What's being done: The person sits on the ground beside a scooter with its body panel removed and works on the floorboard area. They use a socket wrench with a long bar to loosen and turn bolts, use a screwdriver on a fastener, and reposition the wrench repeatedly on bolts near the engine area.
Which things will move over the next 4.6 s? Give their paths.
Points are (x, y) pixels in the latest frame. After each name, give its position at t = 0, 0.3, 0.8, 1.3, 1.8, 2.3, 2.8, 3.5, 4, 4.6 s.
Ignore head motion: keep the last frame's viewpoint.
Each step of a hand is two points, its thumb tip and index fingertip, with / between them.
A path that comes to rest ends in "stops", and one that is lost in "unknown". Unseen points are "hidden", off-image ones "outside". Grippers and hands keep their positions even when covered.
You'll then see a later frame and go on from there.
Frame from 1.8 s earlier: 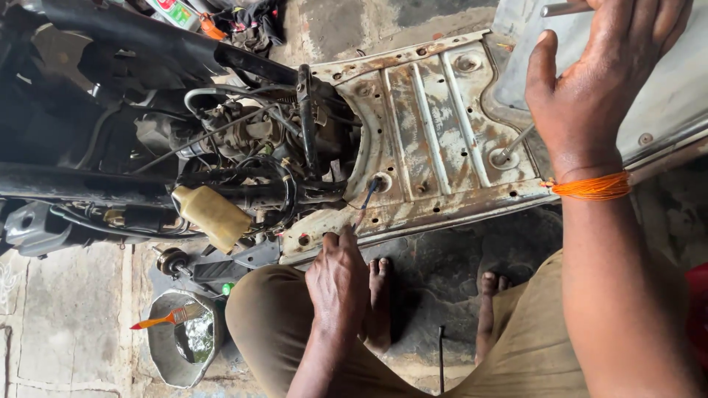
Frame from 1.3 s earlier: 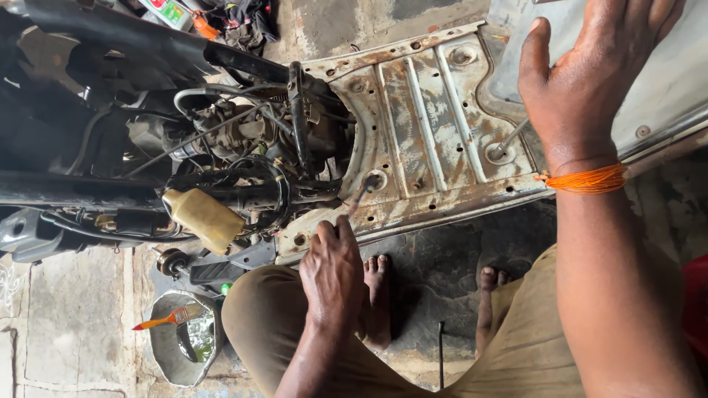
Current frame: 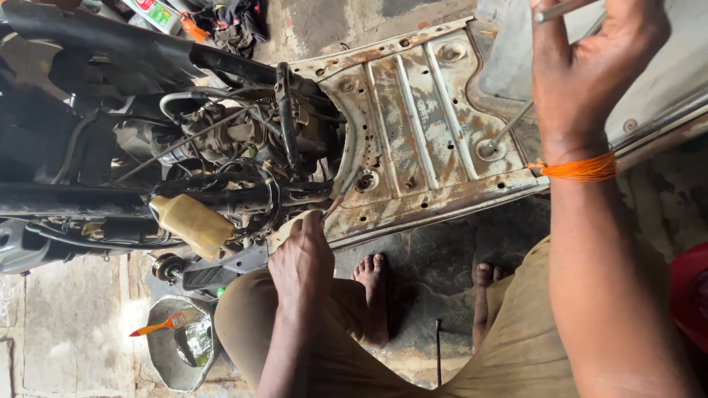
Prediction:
T-handle socket wrench: (529, 107) (520, 58) (515, 73) (493, 68) (535, 92) (534, 91) (505, 76) (493, 70) (495, 71) (512, 67)
pink and blue toothbrush: (336, 202) (363, 180) (371, 181) (366, 180) (362, 176) stops
left hand: (317, 225)/(318, 219) (336, 180)/(340, 182) (349, 171)/(348, 173) (403, 150)/(391, 153) (517, 126)/(511, 119) (519, 126)/(507, 124) (481, 125)/(491, 112) (490, 114)/(483, 116) (482, 132)/(477, 122) (484, 134)/(473, 132)
right hand: (542, 2)/outside outside/(546, 9) (529, 4)/(510, 13) (453, 15)/(450, 4) (511, 56)/(502, 39) (517, 57)/(539, 35) (546, 15)/(500, 56) (545, 6)/(495, 31) (526, 50)/(514, 9) (537, 17)/(514, 10)

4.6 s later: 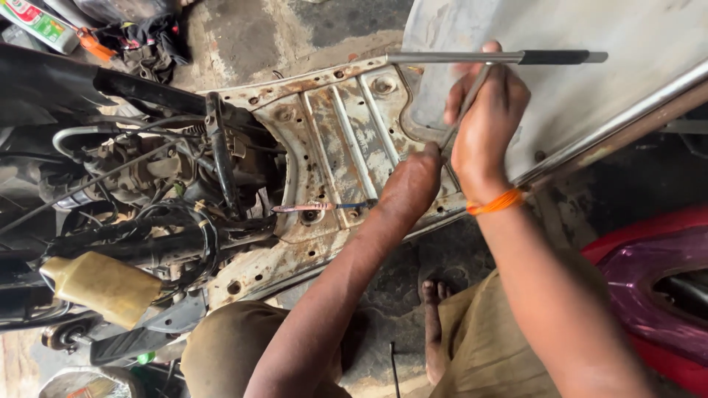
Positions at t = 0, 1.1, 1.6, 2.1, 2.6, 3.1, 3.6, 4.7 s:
T-handle socket wrench: (469, 99) (432, 69) (448, 75) (433, 77) (400, 81) (427, 80) (423, 75) (461, 14)
left hand: (442, 160)/(431, 158) (430, 169)/(426, 160) (436, 168)/(428, 149) (437, 167)/(429, 146) (417, 162)/(413, 156) (424, 169)/(417, 166) (426, 160)/(414, 156) (407, 170)/(403, 161)
right hand: (495, 56)/(473, 47) (463, 59)/(458, 35) (487, 24)/(450, 69) (497, 61)/(460, 51) (459, 41)/(417, 74) (472, 32)/(428, 55) (448, 31)/(414, 75) (439, 32)/(417, 57)

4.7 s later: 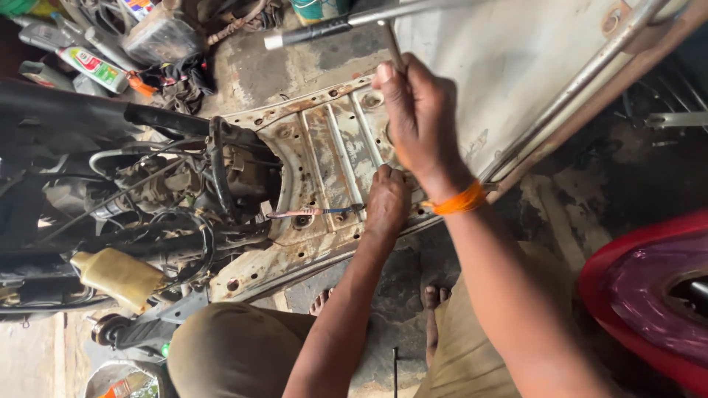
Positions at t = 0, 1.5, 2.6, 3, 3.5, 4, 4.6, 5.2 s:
T-handle socket wrench: (396, 57) (390, 133) (402, 163) stops
pink and blue toothbrush: (313, 211) (313, 211) (313, 211) (313, 211) (327, 207) (333, 206) (353, 191) (351, 184)
small metal bolt: hidden (418, 183) hidden hidden hidden hidden hidden (399, 153)
left hand: (405, 187)/(401, 179) (408, 204)/(388, 213) (341, 267)/(342, 249) (338, 262)/(339, 249) (322, 227)/(322, 218) (322, 214)/(323, 204) (343, 205)/(344, 200) (337, 208)/(347, 191)
right hand: (384, 71)/(378, 90) (399, 143)/(399, 141) (415, 183)/(416, 183) (414, 178)/(421, 178) (423, 181)/(418, 181) (420, 184)/(415, 181) (417, 188)/(410, 183) (407, 165)/(407, 160)

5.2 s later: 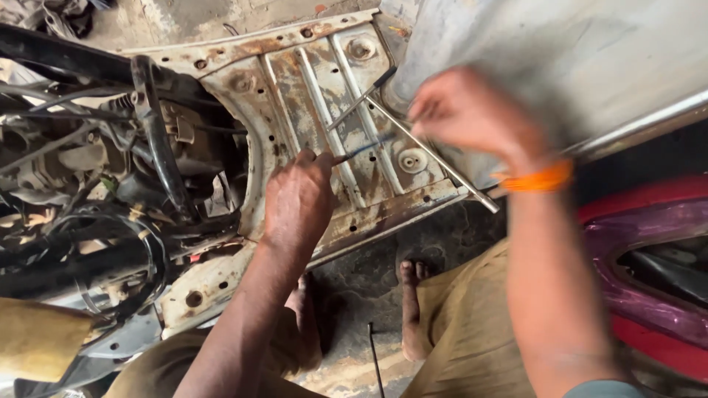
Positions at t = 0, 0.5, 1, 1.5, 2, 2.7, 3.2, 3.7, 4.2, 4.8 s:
pink and blue toothbrush: (337, 160) (359, 178) (366, 179) (378, 186) (371, 168) (374, 175) (376, 174) (375, 176) (375, 168) (361, 147)
small metal bolt: (412, 122) (454, 109) (455, 109) (447, 108) (448, 107) (447, 110) (445, 107) (445, 110) (444, 111) (437, 108)
left hand: (313, 189)/(325, 165) (350, 184)/(345, 178) (344, 190)/(344, 191) (361, 206)/(370, 188) (348, 179)/(357, 175) (343, 192)/(356, 185) (350, 194)/(357, 179) (342, 186)/(356, 177) (348, 182)/(359, 176) (353, 154)/(346, 152)
right hand: (417, 137)/(415, 128) (445, 116)/(451, 102) (446, 114)/(449, 102) (438, 116)/(444, 105) (439, 114)/(443, 101) (438, 116)/(442, 103) (438, 114)/(441, 101) (440, 115)/(443, 102) (440, 115)/(440, 105) (435, 114)/(426, 104)

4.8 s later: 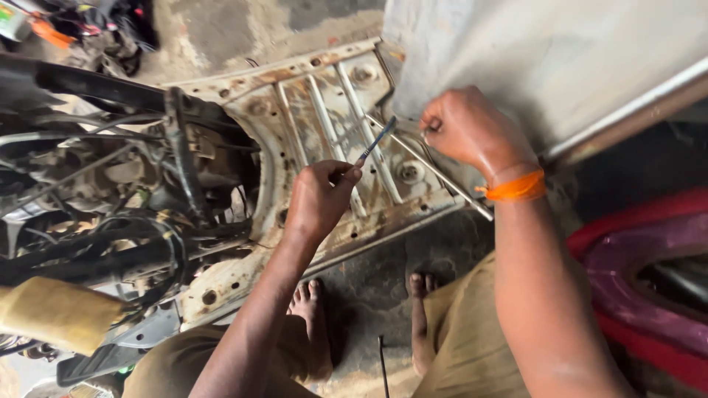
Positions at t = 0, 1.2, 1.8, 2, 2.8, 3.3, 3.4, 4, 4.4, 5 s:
pink and blue toothbrush: (360, 163) (355, 144) (333, 146) (339, 157) (288, 151) (307, 161) stops
small metal bolt: (428, 128) (411, 100) (406, 99) (408, 99) (430, 151) (428, 162) (427, 163) (424, 162) (423, 162) (429, 160)
left hand: (354, 169)/(349, 168) (351, 163)/(348, 150) (326, 170)/(322, 153) (333, 173)/(322, 155) (284, 158)/(276, 161) (293, 196)/(293, 183) (295, 198)/(291, 186) stops
right hand: (429, 134)/(421, 125) (423, 95)/(416, 97) (421, 93)/(414, 94) (422, 91)/(416, 93) (431, 149)/(431, 140) (433, 157)/(431, 156) (433, 160)/(428, 157) (426, 160)/(428, 155) (422, 159)/(436, 153) (428, 149)/(445, 151)

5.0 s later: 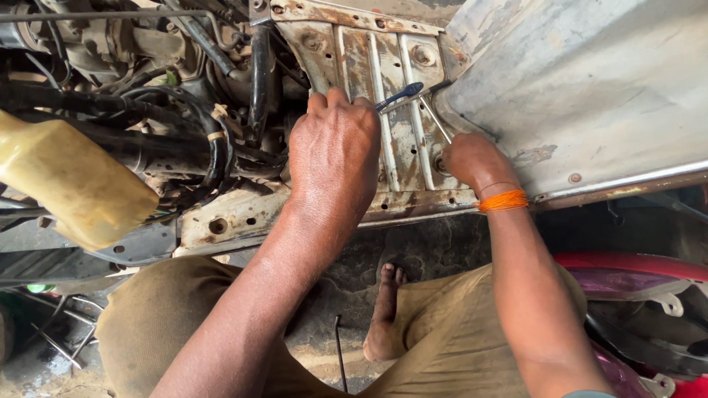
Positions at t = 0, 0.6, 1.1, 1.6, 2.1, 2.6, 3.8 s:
pink and blue toothbrush: (374, 108) (376, 111) (375, 113) (376, 112) (380, 116) (372, 123) (386, 120)
left hand: (344, 149)/(348, 131) (348, 145)/(353, 130) (347, 152)/(351, 135) (347, 151)/(353, 134) (352, 149)/(355, 134) (351, 142)/(356, 130) (367, 144)/(383, 124)

